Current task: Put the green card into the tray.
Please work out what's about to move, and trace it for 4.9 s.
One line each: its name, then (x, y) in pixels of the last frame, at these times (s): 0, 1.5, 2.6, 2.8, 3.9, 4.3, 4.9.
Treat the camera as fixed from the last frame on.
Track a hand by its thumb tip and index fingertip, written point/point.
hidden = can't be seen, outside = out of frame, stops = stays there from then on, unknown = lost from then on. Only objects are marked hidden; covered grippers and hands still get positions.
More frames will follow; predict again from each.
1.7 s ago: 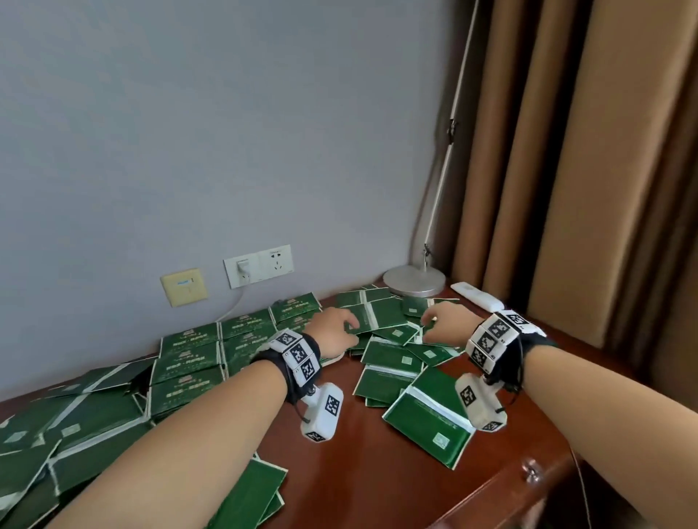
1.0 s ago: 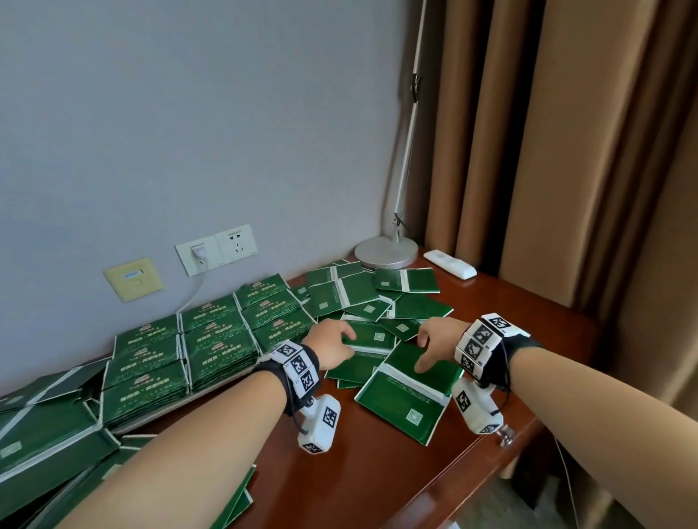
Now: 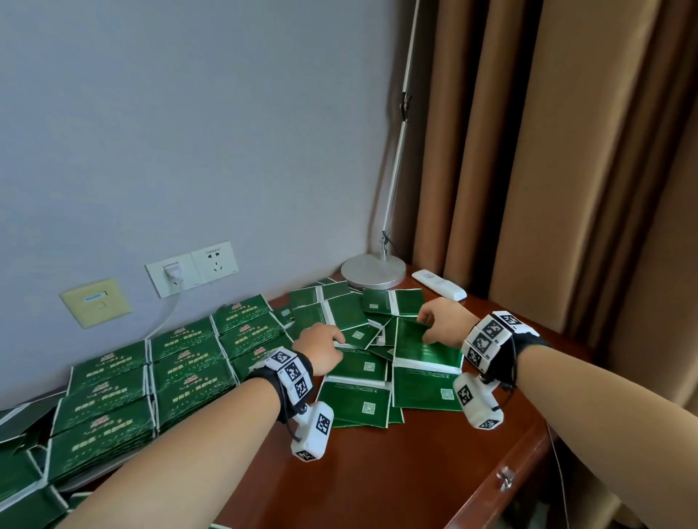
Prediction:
green card: (426, 366) (424, 345) (424, 344) (422, 347) (426, 356) (430, 345) (356, 310)
green card: (329, 314) (337, 312) (344, 319) (347, 328) (361, 344) (366, 345) (292, 329)
left hand: (338, 352)/(345, 341) (336, 326)/(319, 318) (313, 320)/(333, 311) (313, 317)/(334, 301) (364, 361)/(343, 343) (359, 359)/(352, 340) (284, 343)/(280, 315)
right hand: (425, 341)/(420, 326) (413, 338)/(410, 326) (422, 342)/(413, 330) (422, 346)/(414, 334) (430, 358)/(436, 335) (440, 346)/(441, 327) (375, 302)/(368, 285)

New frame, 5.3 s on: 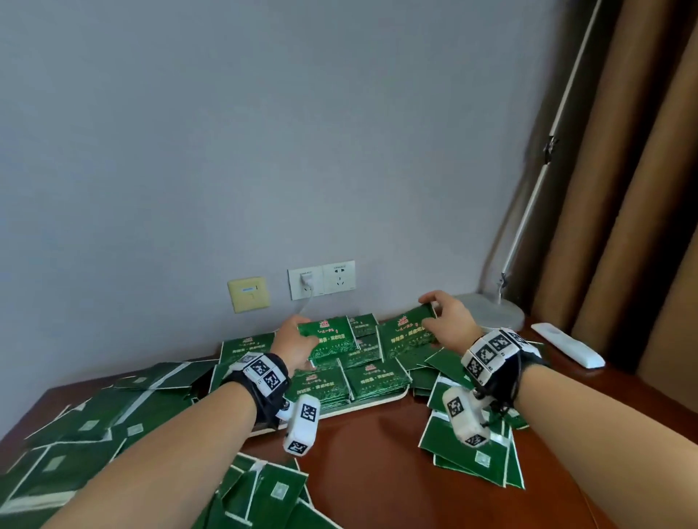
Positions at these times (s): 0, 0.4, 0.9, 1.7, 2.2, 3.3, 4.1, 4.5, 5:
green card: (408, 330) (374, 324) (369, 329) (367, 346) (360, 337) hidden (364, 350) stops
green card: (328, 338) (298, 332) (305, 333) (314, 334) (314, 335) (305, 336) stops
left hand: (317, 340)/(312, 319) (282, 331)/(288, 313) (290, 328)/(290, 321) (301, 340)/(314, 337) (295, 342)/(310, 336) (273, 348)/(294, 341) (316, 341)/(330, 330) (415, 362)/(425, 350) (467, 389)/(478, 378)
right hand: (429, 322)/(419, 304) (392, 313)/(385, 303) (386, 316)/(377, 308) (380, 333)/(377, 322) (371, 328)/(371, 315) (318, 353)/(322, 339) (372, 337)/(374, 321) (484, 363)/(483, 347) (560, 401)/(558, 385)

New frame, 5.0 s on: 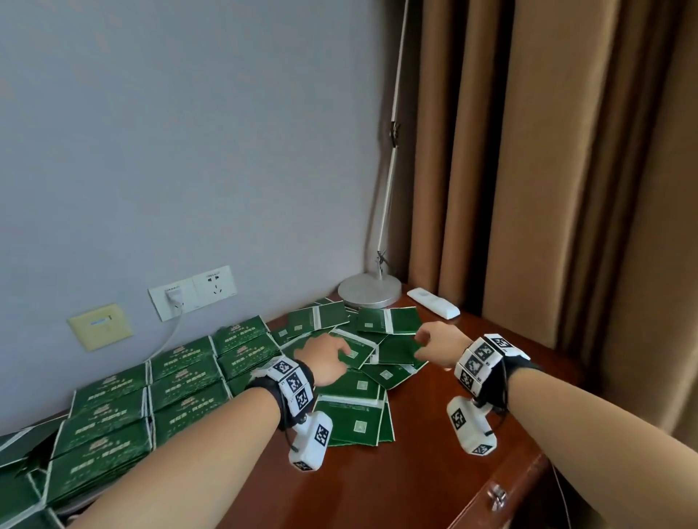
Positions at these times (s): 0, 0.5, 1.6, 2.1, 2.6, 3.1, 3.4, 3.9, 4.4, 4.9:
green card: (388, 321) (387, 320) (388, 327) (391, 335) (415, 365) (420, 372) (418, 370) (417, 372) (423, 383) (422, 385)
green card: (353, 347) (351, 348) (353, 354) (356, 361) (345, 378) (348, 378) (352, 378) (353, 378) (343, 377) (343, 391)
left hand: (343, 366)/(353, 353) (346, 348)/(339, 337) (354, 348)/(344, 334) (347, 349)/(345, 340) (332, 367)/(333, 358) (328, 375)/(337, 360) (337, 368)/(338, 364) (339, 354)/(337, 349) (324, 361)/(326, 358) (323, 375)/(335, 364)
right hand: (417, 354)/(417, 341) (408, 338)/(408, 321) (413, 333)/(426, 330) (419, 336)/(425, 335) (443, 347)/(432, 335) (434, 364)/(433, 351) (432, 358)/(426, 348) (431, 352)/(421, 347) (416, 384)/(419, 373) (420, 384)/(422, 364)

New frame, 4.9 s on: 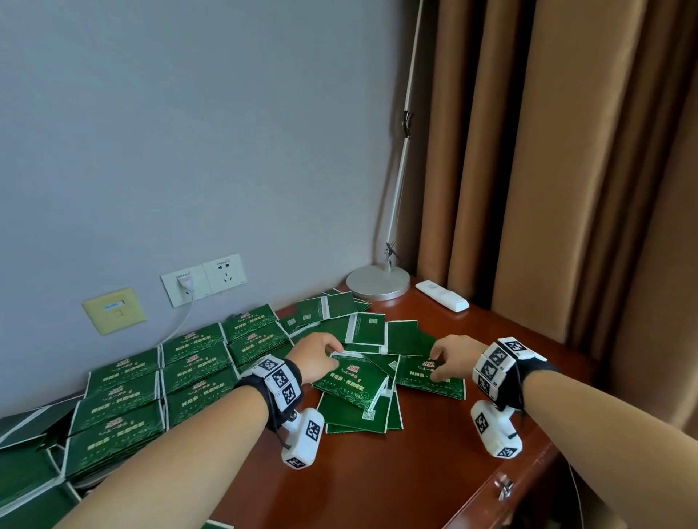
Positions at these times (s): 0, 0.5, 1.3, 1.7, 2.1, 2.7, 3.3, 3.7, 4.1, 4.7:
green card: (430, 376) (432, 375) (424, 364) (372, 337) (312, 335) (273, 347) (263, 354) (262, 358) (261, 358) (267, 362)
green card: (351, 380) (359, 383) (343, 383) (309, 361) (246, 340) (254, 334) (263, 335) stops
left hand: (332, 363)/(344, 352) (355, 383)/(358, 352) (322, 376)/(338, 359) (297, 362)/(299, 341) (230, 338)/(236, 333) (240, 333)/(247, 324) (257, 342)/(255, 329) (258, 347)/(259, 335) (261, 348)/(260, 337) (284, 335)/(280, 327)
right hand: (429, 374)/(431, 355) (433, 378)/(438, 353) (454, 348)/(427, 341) (406, 323)/(379, 313) (337, 317)/(332, 301) (297, 335)/(295, 322) (286, 346)/(290, 328) (284, 351)/(288, 333) (284, 350)/(291, 328) (320, 331)/(324, 314)

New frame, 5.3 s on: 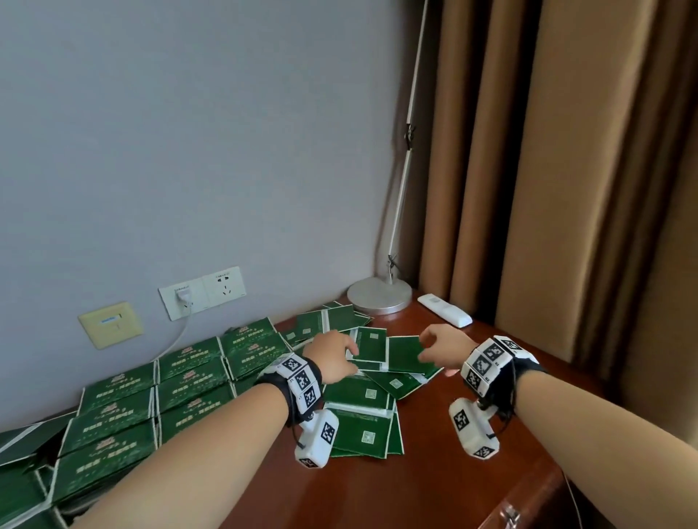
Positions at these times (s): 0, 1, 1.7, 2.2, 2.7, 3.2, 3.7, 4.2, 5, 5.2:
green card: (365, 345) (369, 341) (378, 346) (380, 346) (370, 351) (357, 378) (362, 380) (361, 378) (309, 365) (260, 370)
green card: (404, 354) (401, 348) (405, 343) (404, 348) (414, 363) (426, 392) (425, 393) (423, 395) (372, 356) (322, 354)
left hand: (356, 367)/(357, 354) (372, 365)/(373, 350) (391, 373)/(375, 347) (374, 355)/(372, 354) (359, 357)/(360, 343) (339, 380)/(333, 355) (363, 385)/(347, 361) (360, 396)/(348, 351) (304, 365)/(296, 346) (254, 371)/(246, 335)
right hand: (419, 359)/(419, 342) (408, 348)/(408, 335) (418, 358)/(403, 343) (410, 346)/(402, 341) (433, 353)/(430, 320) (423, 363)/(422, 357) (420, 388)/(432, 369) (428, 402)/(434, 372) (380, 352)/(372, 335) (334, 351)/(329, 328)

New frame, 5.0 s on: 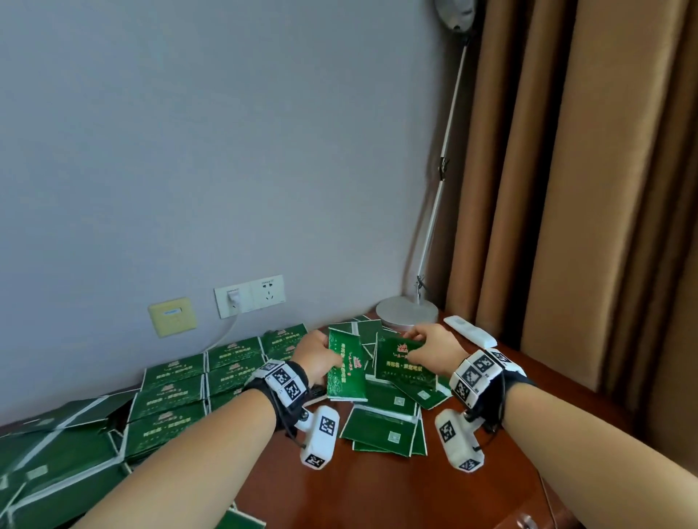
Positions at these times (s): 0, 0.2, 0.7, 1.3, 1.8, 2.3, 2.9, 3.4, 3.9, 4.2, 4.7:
green card: (346, 364) (302, 364) (201, 350) (168, 348) (173, 356) (177, 359) (178, 359) (187, 359) stops
green card: (404, 360) (362, 354) (297, 339) (290, 329) (289, 336) (288, 339) stops
left hand: (341, 364)/(334, 347) (298, 364)/(291, 333) (196, 352)/(189, 336) (164, 362)/(148, 342) (167, 366)/(155, 358) (175, 368)/(157, 362) (178, 367)/(153, 365) (185, 373)/(189, 364) (186, 367)/(192, 354) (219, 353)/(225, 343) (346, 354)/(348, 344)
right hand: (410, 358)/(404, 342) (369, 353)/(365, 333) (303, 327)/(303, 307) (295, 319)/(295, 306) (293, 331)/(292, 319) (295, 332)/(296, 322) (292, 334)/(294, 326) (282, 343)/(276, 340) (281, 337)/(277, 328) (304, 333)/(300, 320) (412, 354)/(408, 344)

